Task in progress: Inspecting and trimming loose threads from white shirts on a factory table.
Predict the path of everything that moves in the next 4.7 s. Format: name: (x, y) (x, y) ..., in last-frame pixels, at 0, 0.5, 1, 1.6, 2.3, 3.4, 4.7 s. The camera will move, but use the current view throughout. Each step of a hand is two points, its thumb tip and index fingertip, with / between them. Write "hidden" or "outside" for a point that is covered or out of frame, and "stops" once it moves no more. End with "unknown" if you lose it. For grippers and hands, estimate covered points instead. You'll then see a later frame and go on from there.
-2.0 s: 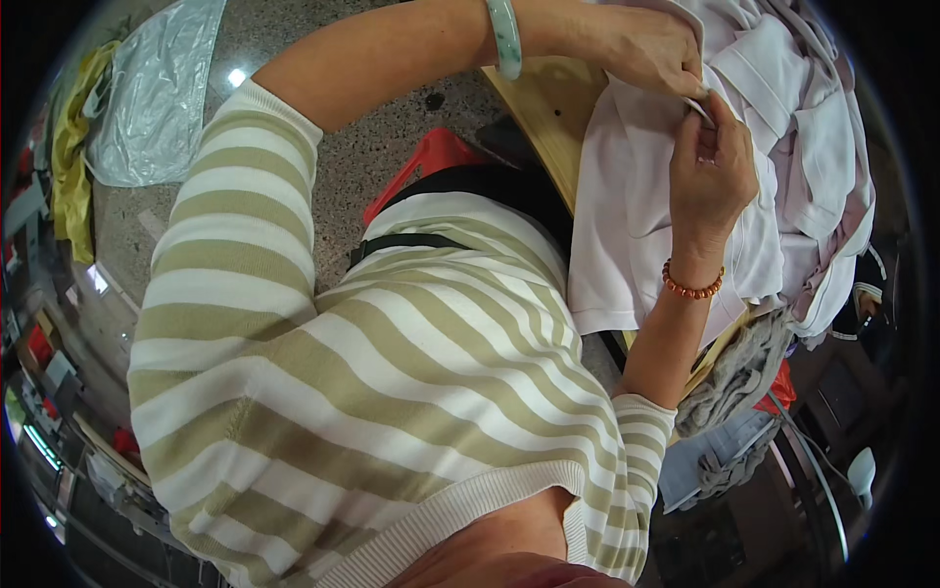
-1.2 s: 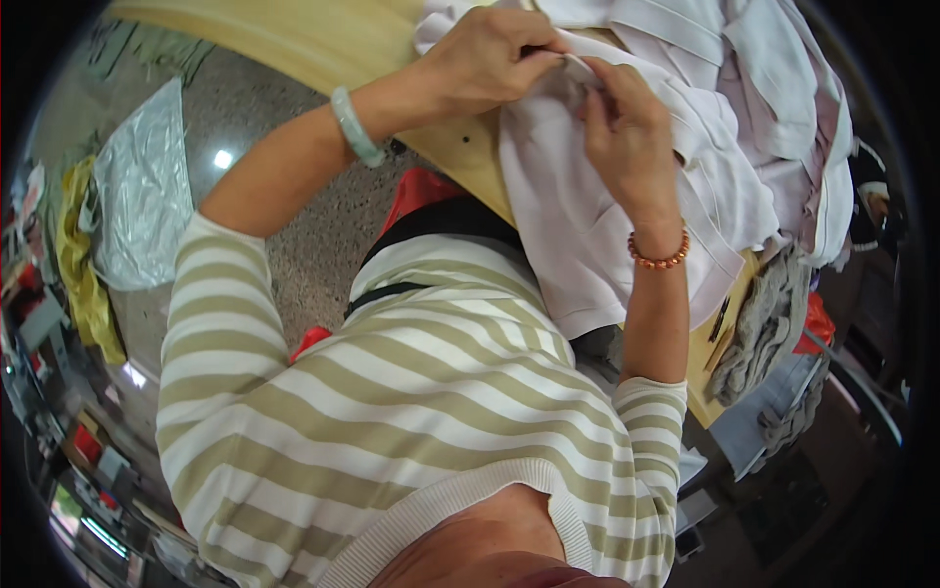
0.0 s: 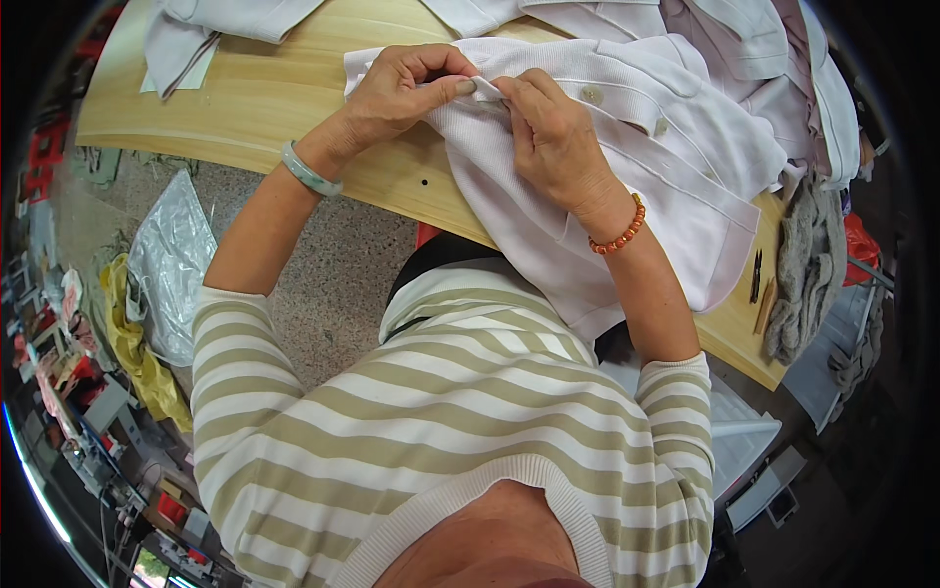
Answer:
pale pink buttoned cardigan: (609, 162) (613, 162) (612, 155) (625, 185) (637, 151) (650, 175) (622, 177)
left hand: (469, 86)/(476, 82) (475, 80)/(480, 78) (472, 77)/(476, 73) (579, 134)/(597, 109) (549, 143)/(549, 127) (578, 90)/(580, 74) (558, 104)/(572, 98)
right hand: (518, 106)/(497, 85) (513, 104)/(492, 83) (507, 92)/(505, 82) (602, 136)/(596, 121) (585, 143)/(581, 134) (575, 147)/(582, 130) (591, 129)/(587, 112)

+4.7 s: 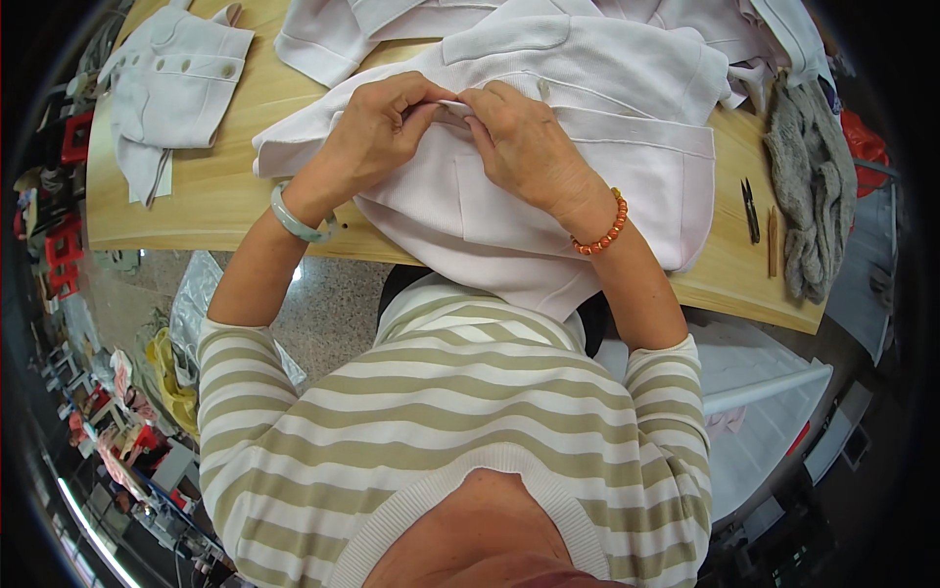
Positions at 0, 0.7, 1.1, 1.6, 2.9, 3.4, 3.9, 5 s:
pale pink buttoned cardigan: (529, 154) (518, 162) (519, 157) (536, 163) (543, 154) (581, 133) (575, 130) (557, 139)
left hand: (434, 111)/(447, 100) (438, 104)/(449, 99) (442, 113)/(439, 108) (548, 146)/(555, 120) (529, 107)/(532, 90) (530, 97)/(522, 93) (523, 120)/(528, 109) (522, 110)/(530, 104)
right hand: (477, 121)/(467, 106) (484, 113)/(461, 100) (509, 135)/(506, 120) (566, 139)/(560, 129) (553, 154)/(555, 138) (541, 131)/(554, 120) (532, 136)/(548, 122) (570, 138)/(550, 117)

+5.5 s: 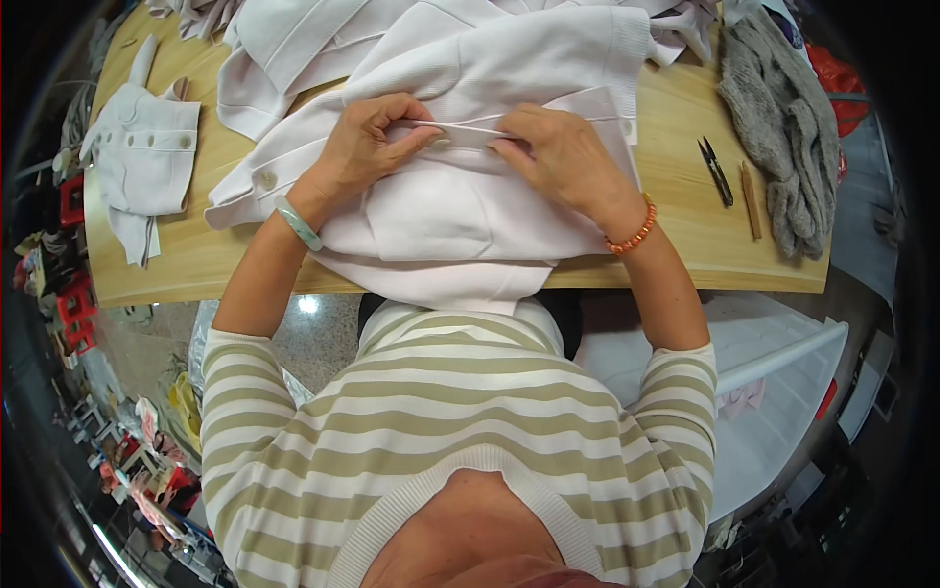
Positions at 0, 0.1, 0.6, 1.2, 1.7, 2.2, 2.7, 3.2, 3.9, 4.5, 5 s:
pale pink buttoned cardigan: (455, 159) (457, 156) (446, 162) (428, 166) (405, 146) (392, 139) (409, 145) (445, 176) (449, 175) (452, 166) (433, 156)
left hand: (433, 133)/(429, 125) (424, 132)/(416, 124) (388, 138)/(387, 122) (465, 178)/(471, 170) (500, 148)/(505, 138) (509, 140)/(500, 140) (508, 172)/(513, 155) (485, 146)/(491, 140) (485, 152)/(485, 141) (560, 196)/(560, 182) (558, 186)/(563, 174)
right hand: (504, 141)/(502, 133) (534, 147)/(533, 138) (485, 199)/(481, 193) (496, 179)/(493, 169) (513, 182)/(512, 175) (513, 163)/(516, 146) (525, 165)/(517, 137) (527, 163)/(507, 137) (563, 177)/(561, 166) (588, 197)/(585, 185) (582, 202)/(584, 199)

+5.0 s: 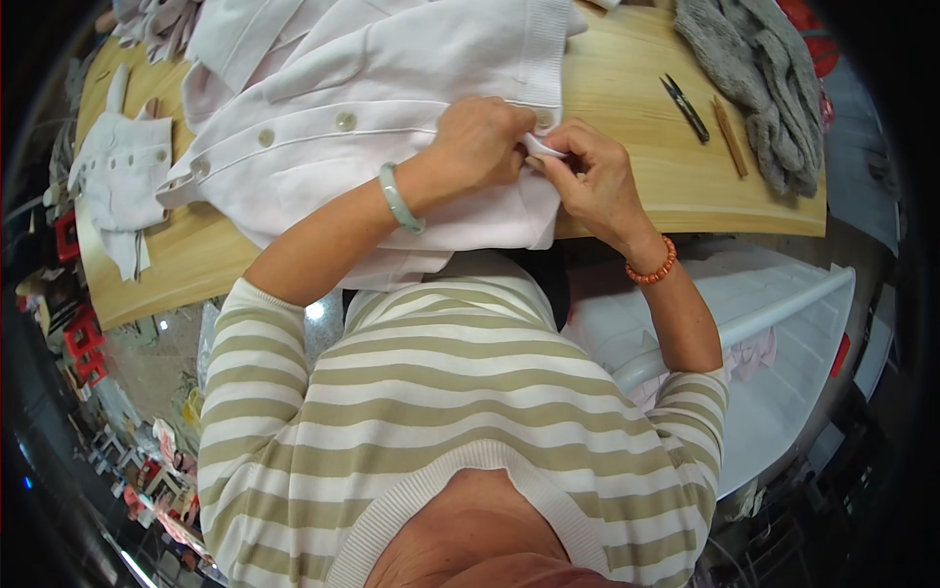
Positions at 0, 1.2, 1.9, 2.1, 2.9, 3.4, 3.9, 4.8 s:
pale pink buttoned cardigan: (389, 135) (361, 136) (364, 131) (366, 134) (367, 119) (388, 137) (430, 141) (375, 151)
left hand: (522, 149)/(525, 137) (557, 127)/(549, 123) (545, 142)/(544, 133) (545, 136)/(541, 133) (527, 138)/(536, 142) (526, 143)/(531, 145) (526, 154)/(530, 155) (246, 150)/(194, 157)
right hand: (544, 160)/(546, 157) (565, 140)/(566, 129) (564, 149)/(559, 125) (573, 146)/(558, 125) (571, 153)/(552, 139) (567, 155)/(546, 140) (561, 154)/(545, 143) (537, 144)/(558, 75)

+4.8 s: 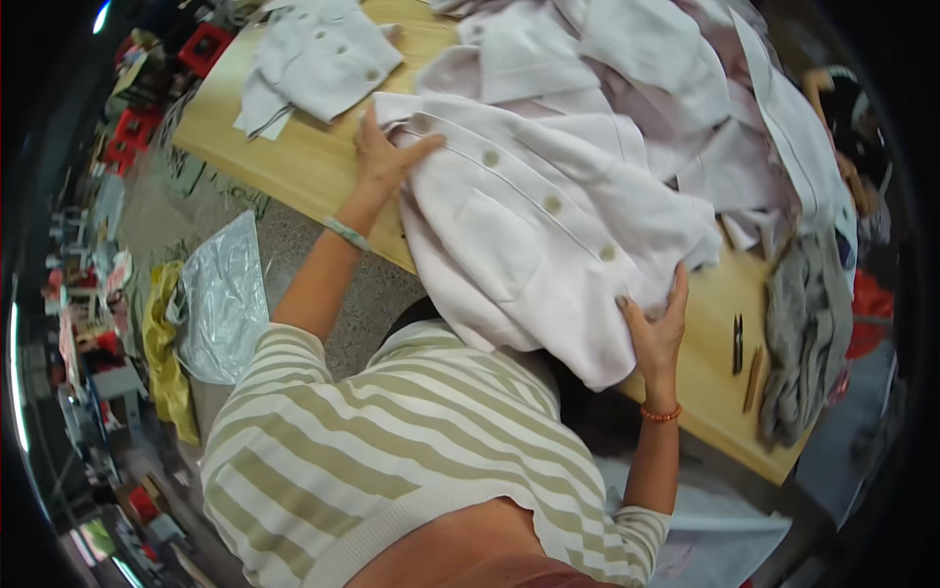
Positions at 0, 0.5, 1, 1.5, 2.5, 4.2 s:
pale pink buttoned cardigan: (543, 228) (558, 199) (432, 96) (330, 38) stops
left hand: (444, 138)/(401, 102) (343, 32)/(330, 11) unknown
right hand: (635, 301)/(678, 264) (682, 317)/(721, 251) (631, 225)/(633, 179) (620, 474)/(636, 465) (621, 463)/(626, 451) (620, 463)/(623, 454)

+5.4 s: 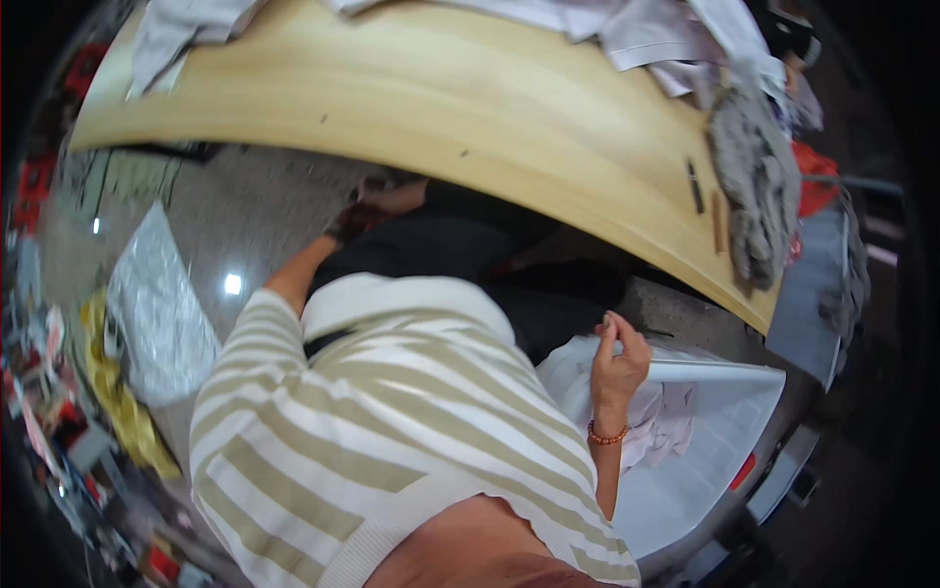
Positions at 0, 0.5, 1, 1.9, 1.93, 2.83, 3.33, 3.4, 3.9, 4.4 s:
pale pink cardigan: (734, 37) (734, 37) (734, 37) (734, 37) (734, 37) outside (532, 76) (532, 76) (532, 76) (564, 56)
left hand: (387, 216)/(389, 196) (411, 206)/(416, 193) (454, 212)/(471, 206) (450, 164)/(452, 117) (448, 164)/(450, 117) (444, 157)/(447, 110) (445, 143)/(456, 106) (442, 141)/(453, 104) (437, 150)/(446, 114) (446, 145)/(456, 113)
right hand: (613, 323)/(613, 316) (612, 325)/(612, 316) (610, 324)/(608, 319) (687, 33)/(716, 28) (680, 19)/(713, 14) (581, 21)/outside (500, 214)/(482, 187) (537, 140)/(524, 116) outside/(692, 6) (735, 2)/outside

